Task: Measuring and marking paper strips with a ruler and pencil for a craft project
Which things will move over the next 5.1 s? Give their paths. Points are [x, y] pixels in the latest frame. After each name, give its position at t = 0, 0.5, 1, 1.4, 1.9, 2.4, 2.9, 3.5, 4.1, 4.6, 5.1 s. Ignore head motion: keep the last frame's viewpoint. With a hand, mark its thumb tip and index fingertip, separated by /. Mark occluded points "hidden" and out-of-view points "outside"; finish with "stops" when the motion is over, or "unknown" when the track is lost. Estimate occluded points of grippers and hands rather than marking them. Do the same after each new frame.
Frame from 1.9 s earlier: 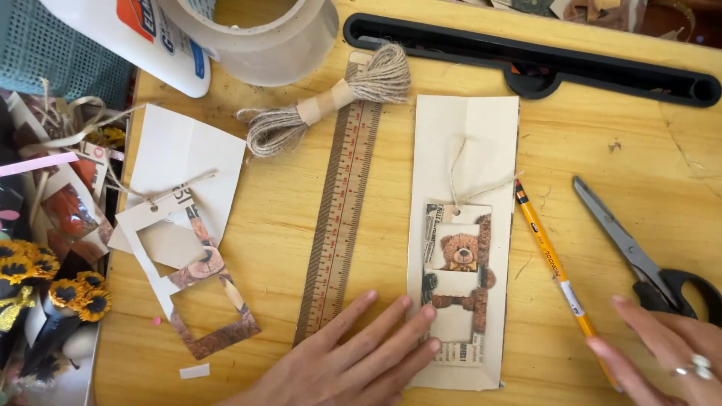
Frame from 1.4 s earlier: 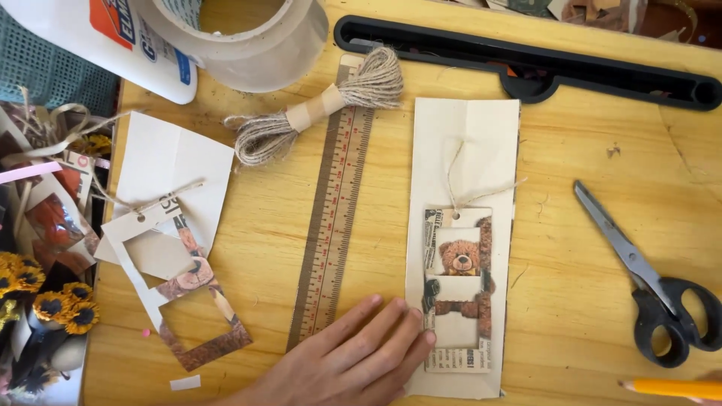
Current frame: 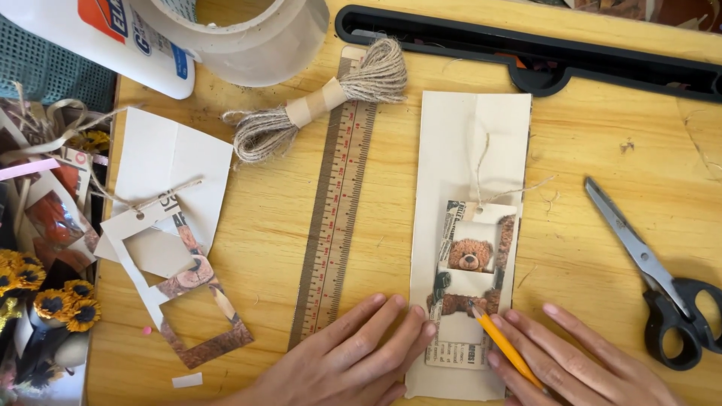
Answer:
yellow pencil: [513, 356] [514, 354] [515, 352] [516, 351] [516, 350] [516, 346] [515, 344] [563, 330] [612, 354] [612, 369] [616, 385]
clear plastic ruler: [333, 212] [333, 212] [333, 212] [333, 212] [333, 212] [333, 212] [333, 212] [333, 212] [333, 212] [323, 237] [300, 218]
bundle of jute twine: [316, 104] [316, 104] [316, 104] [316, 104] [316, 104] [316, 104] [316, 104] [316, 104] [316, 104] [316, 104] [329, 110]
left hand: [408, 376]/[433, 326] [409, 378]/[434, 326] [411, 377]/[436, 328] [413, 377]/[438, 330] [413, 377]/[437, 329] [411, 376]/[437, 328] [413, 377]/[436, 328] [413, 392]/[437, 340] [375, 329]/[378, 272] [332, 292]/[331, 226] [309, 232]/[292, 139]
right hand: [506, 384]/[490, 346] [506, 391]/[489, 344] [504, 392]/[488, 343] [503, 393]/[489, 340] [503, 391]/[491, 340] [505, 387]/[493, 337] [506, 384]/[491, 337] [532, 364]/[529, 332] [568, 357]/[563, 337] [566, 363]/[564, 350] [566, 375]/[563, 361]

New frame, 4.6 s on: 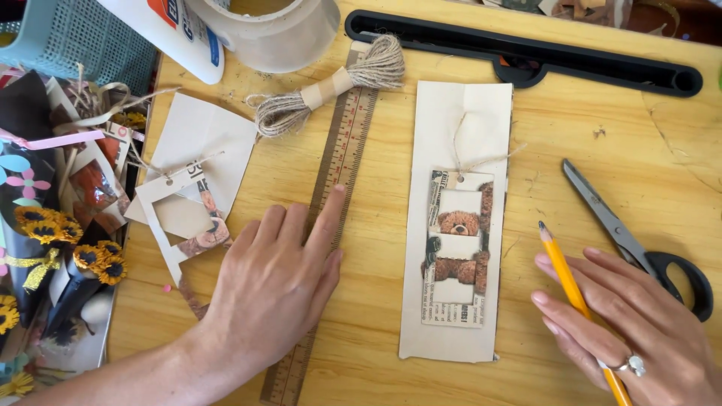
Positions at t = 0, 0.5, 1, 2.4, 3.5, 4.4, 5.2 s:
yellow pencil: [582, 310] [583, 319] [577, 324] [504, 321] [497, 305] [545, 314] [490, 320]
clear plastic ruler: [328, 214] [308, 195] [303, 186] [422, 251] stops
left hand: [335, 251]/[337, 188] [317, 195]/[307, 107] [311, 194]/[320, 131] [406, 262]/[417, 190] [418, 309]/[431, 218] [416, 316]/[449, 239] [416, 315]/[448, 239]
right hand: [545, 314]/[540, 294] [543, 320]/[538, 299] [538, 326]/[531, 303] [502, 343]/[482, 319] [515, 354]/[467, 303] [525, 347]/[520, 298] [500, 353]/[469, 320]

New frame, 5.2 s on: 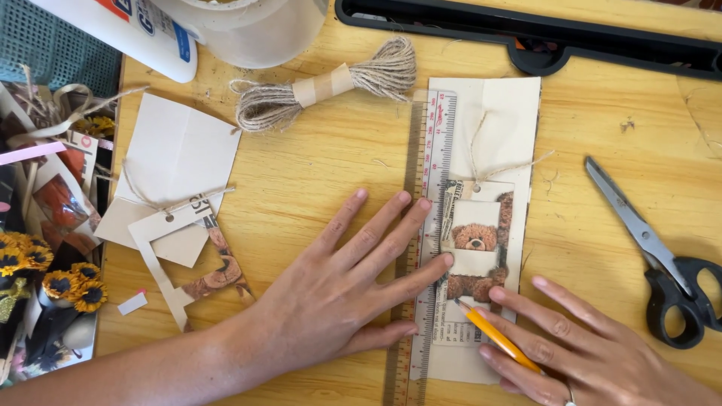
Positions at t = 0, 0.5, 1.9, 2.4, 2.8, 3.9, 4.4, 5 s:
yellow pencil: [505, 343] [506, 342] [502, 340] [503, 339] [517, 324] [549, 305] [553, 302] [545, 298]
left hand: [423, 334]/[458, 256] [422, 332]/[457, 258] [421, 342]/[456, 256] [419, 342]/[456, 248] [419, 340]/[453, 247] [422, 335]/[445, 238] [426, 332]/[450, 242] [428, 325]/[445, 229]
right hand: [516, 377]/[483, 346] [509, 380]/[482, 347] [518, 395]/[477, 345] [521, 387]/[479, 345] [509, 364]/[495, 327] [504, 337]/[502, 284] [495, 333]/[508, 276] [494, 329]/[502, 272]

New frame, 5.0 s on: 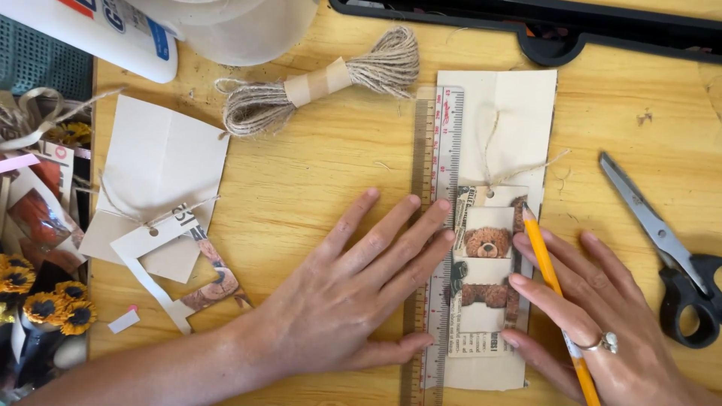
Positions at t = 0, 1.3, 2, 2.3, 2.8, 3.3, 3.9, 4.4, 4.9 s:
left hand: [438, 336]/[455, 236] [435, 344]/[466, 247] [434, 342]/[465, 249] [434, 339]/[463, 251] [430, 334]/[444, 235] [425, 333]/[458, 241] [426, 334]/[452, 239] [426, 334]/[455, 238] [437, 336]/[445, 228]
right hand: [506, 335]/[515, 279] [501, 338]/[511, 286] [501, 339]/[509, 285] [503, 343]/[503, 286] stops

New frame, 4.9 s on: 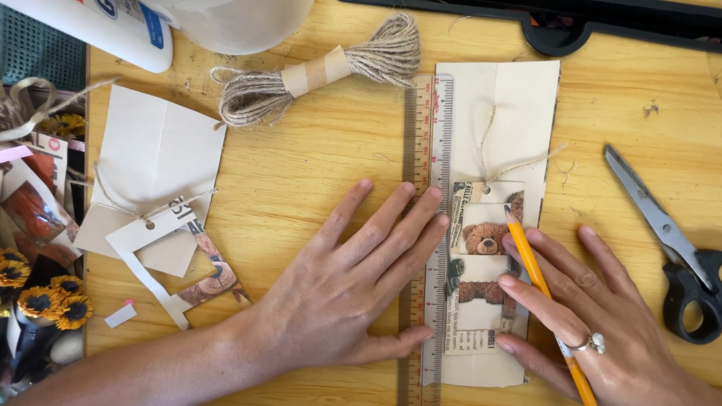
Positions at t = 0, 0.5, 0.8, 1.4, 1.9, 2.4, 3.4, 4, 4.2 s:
yellow pencil: [549, 304] [549, 304] [549, 304] [549, 306] [550, 306] [550, 306] [584, 300] [530, 284] [529, 283]
bear-print cutout tag with string: [484, 267] [484, 267] [484, 267] [484, 268] [485, 268] [484, 268] [556, 248] stops
left hand: [437, 330]/[446, 220] [437, 333]/[456, 227] [437, 330]/[446, 218] [436, 330]/[446, 218] [437, 336]/[462, 233] [436, 334]/[460, 232] [434, 330]/[441, 217] stops
right hand: [500, 338]/[503, 283] [500, 338]/[502, 281] [500, 337]/[502, 280] [500, 338]/[502, 282] [500, 338]/[501, 282] [499, 338]/[503, 281] [590, 334]/[572, 293] [518, 309]/[528, 282] [520, 301]/[527, 275]

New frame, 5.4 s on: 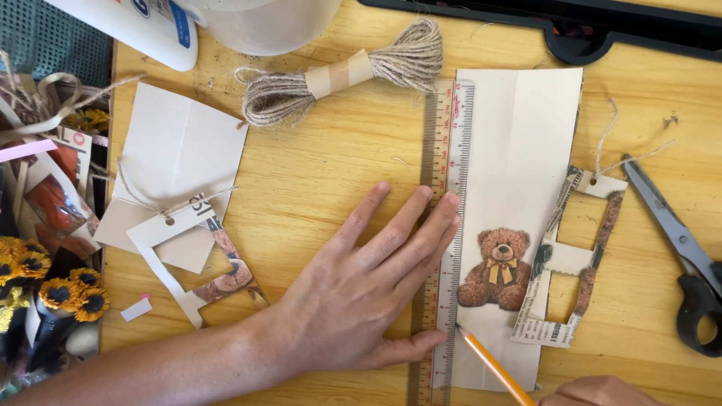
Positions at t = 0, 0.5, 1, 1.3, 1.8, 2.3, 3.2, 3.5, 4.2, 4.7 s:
yellow pencil: hidden hidden [617, 304] [545, 318] [594, 311] [586, 321] [531, 296] [525, 298] [582, 287] [567, 297]
bear-print cutout tag with string: [569, 259] [569, 259] [569, 259] [569, 259] [572, 265] [563, 270] [504, 263] [499, 265] [496, 278] [496, 278]
left hand: [451, 335]/[457, 224] [452, 336]/[459, 224] [451, 339]/[460, 227] [451, 336]/[459, 227] [452, 340]/[460, 226] [450, 339]/[460, 226] [449, 341]/[461, 225] [447, 341]/[469, 230] stops

